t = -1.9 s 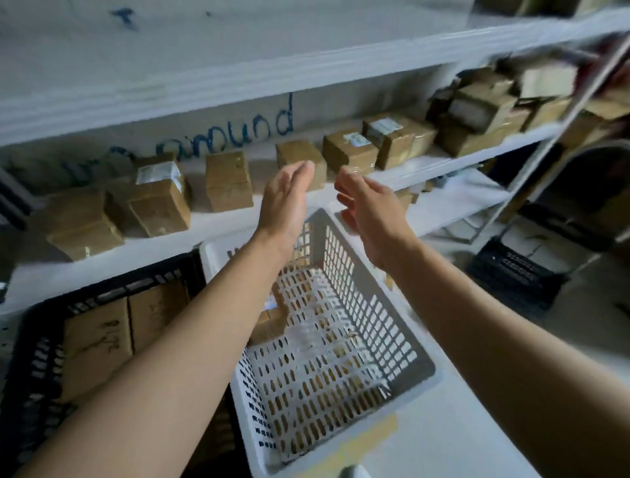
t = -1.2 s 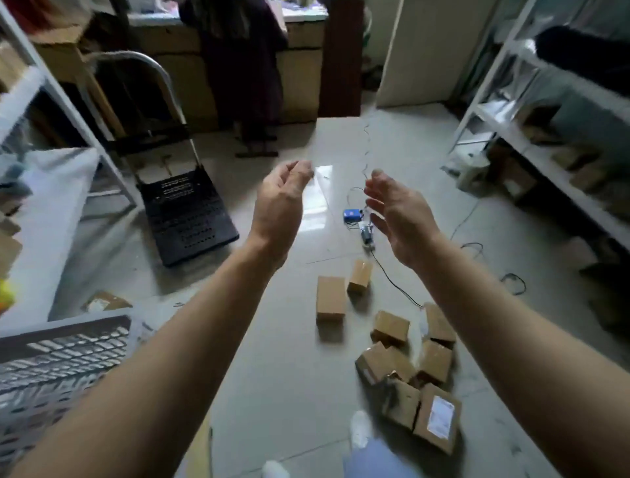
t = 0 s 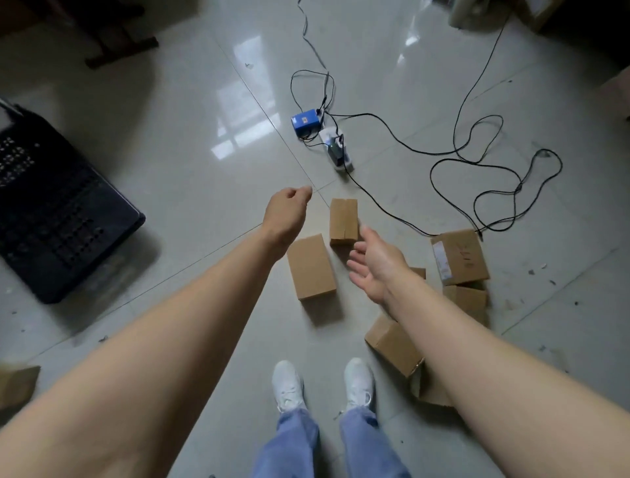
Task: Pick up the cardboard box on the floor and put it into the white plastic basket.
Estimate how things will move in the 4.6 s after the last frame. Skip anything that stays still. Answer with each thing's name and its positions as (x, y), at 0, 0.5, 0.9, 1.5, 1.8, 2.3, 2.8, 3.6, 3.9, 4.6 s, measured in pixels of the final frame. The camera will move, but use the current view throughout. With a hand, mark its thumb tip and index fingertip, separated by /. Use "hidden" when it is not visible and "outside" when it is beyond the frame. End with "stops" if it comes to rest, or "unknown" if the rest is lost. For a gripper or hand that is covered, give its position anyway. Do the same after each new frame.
cardboard box with yellow-marked shipping label: (311, 266) (311, 266) (311, 266) (264, 151) (57, 88) hidden hidden hidden hidden outside
left hand: (308, 188)/(310, 201) (310, 234)/(308, 242) (307, 228)/(296, 236) (154, 105)/(185, 139) outside unknown
right hand: (357, 227)/(351, 246) (335, 267)/(338, 281) (337, 261)/(332, 268) (328, 93)/(325, 129) outside unknown

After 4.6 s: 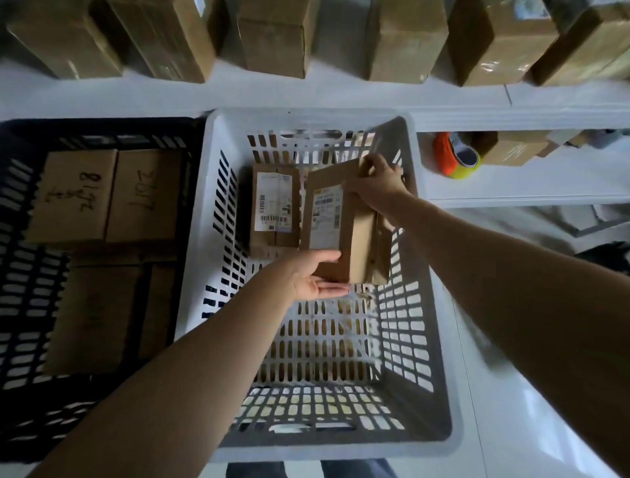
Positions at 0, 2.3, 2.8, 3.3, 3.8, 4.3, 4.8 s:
cardboard box with yellow-marked shipping label: (345, 223) (325, 205) (329, 211) (328, 212) (314, 218) stops
left hand: (345, 261)/(335, 263) (344, 215)/(326, 223) (306, 229)/(307, 216) (297, 217)/(302, 208) (290, 139)/(298, 139) (139, 11)/(192, 33) unknown

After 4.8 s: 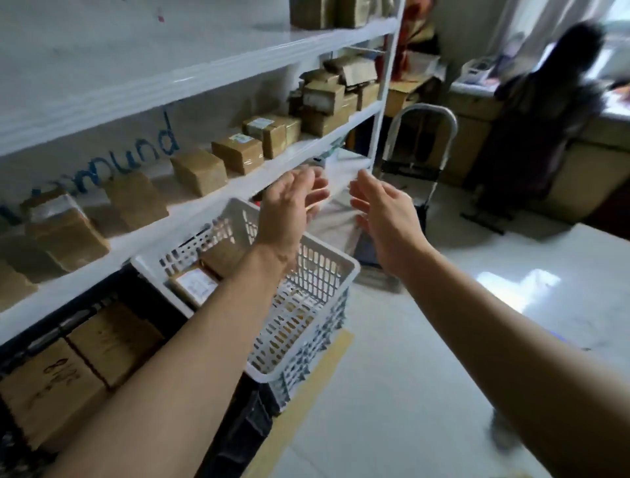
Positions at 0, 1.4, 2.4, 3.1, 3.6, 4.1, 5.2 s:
left hand: (310, 168)/(327, 173) outside outside outside outside outside outside
right hand: (360, 169)/(345, 183) outside outside outside outside outside outside

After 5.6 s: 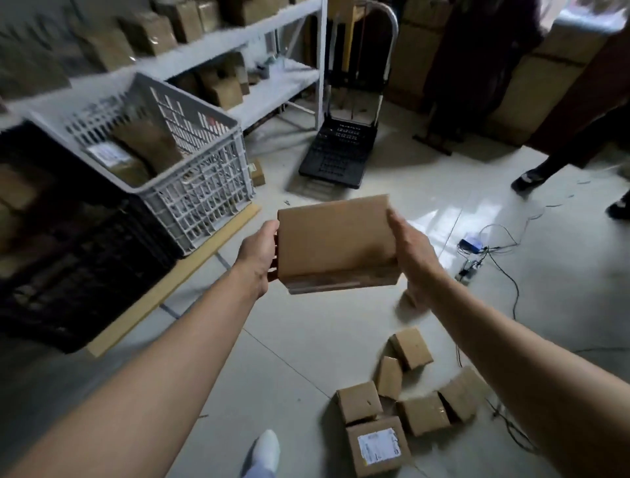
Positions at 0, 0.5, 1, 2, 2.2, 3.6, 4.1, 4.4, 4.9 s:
narrow cardboard box with small barcode label: (337, 243) (86, 189) (4, 113) (143, 133) (146, 148) (144, 171) (144, 176) (137, 176) (144, 171)
left hand: (278, 220)/(289, 233) outside/(9, 190) outside (118, 125)/(118, 127) (126, 136)/(125, 139) (135, 165)/(138, 165) (122, 173)/(123, 176) unknown
right hand: (390, 206)/(374, 218) (138, 104)/(156, 144) (52, 28)/(71, 71) (155, 114)/(173, 130) (168, 141)/(174, 147) (161, 171)/(171, 174) (154, 171)/(162, 179) (148, 171)/(150, 177) (137, 113)/(141, 122)

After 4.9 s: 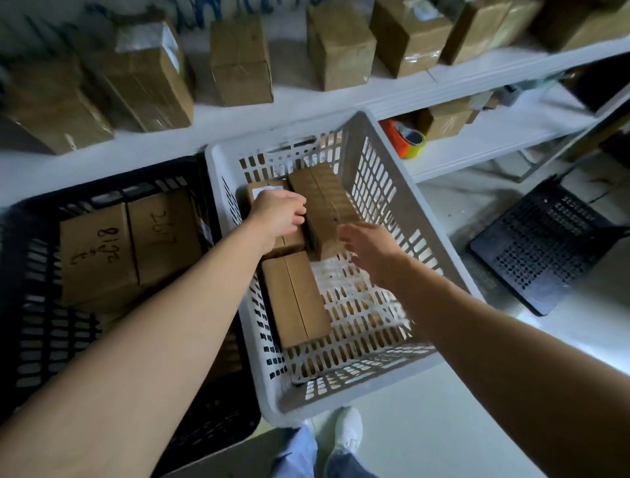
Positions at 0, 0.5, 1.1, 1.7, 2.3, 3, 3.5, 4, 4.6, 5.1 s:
cardboard box with yellow-marked shipping label: (325, 207) (325, 207) (322, 204) (342, 196) (333, 209) (330, 205) (336, 204) stops
narrow cardboard box with small barcode label: (295, 299) (295, 299) (295, 299) (295, 299) (295, 299) (295, 299) (295, 299) (295, 299) (295, 299) (312, 285)
small cardboard box with white and blue label: (275, 215) (275, 215) (275, 215) (275, 215) (275, 215) (275, 215) (276, 213) (280, 210) (289, 208) (289, 208)
left hand: (300, 201)/(306, 200) (311, 190)/(320, 190) (310, 206)/(309, 211) (331, 197)/(337, 210) (318, 216)/(317, 225) (289, 201)/(296, 204) (263, 208)/(268, 216) (276, 214)/(280, 220) (273, 232)/(273, 238) (286, 235)/(285, 251)
right hand: (340, 230)/(336, 235) (347, 205)/(345, 209) (336, 210)/(334, 213) (334, 226)/(356, 210) (367, 221)/(358, 213) (345, 206)/(345, 194) (299, 213)/(297, 218) (292, 220)/(293, 226) (313, 236)/(313, 241) (321, 246)/(322, 250)

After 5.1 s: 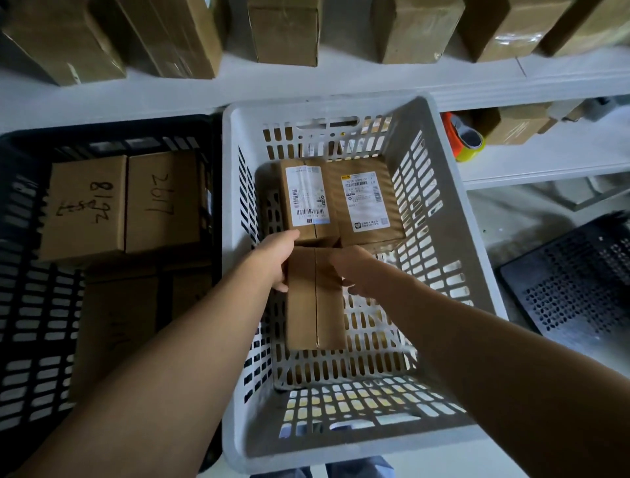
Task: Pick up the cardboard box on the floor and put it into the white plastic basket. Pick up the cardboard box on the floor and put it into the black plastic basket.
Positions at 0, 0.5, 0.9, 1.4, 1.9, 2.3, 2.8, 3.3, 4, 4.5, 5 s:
left hand: (299, 232)/(294, 247) (293, 228)/(289, 239) (304, 184)/(318, 198) (474, 88)/(488, 147) unknown
right hand: (336, 254)/(337, 256) (339, 252)/(340, 254) (362, 210)/(351, 217) (566, 175)/(480, 180) unknown

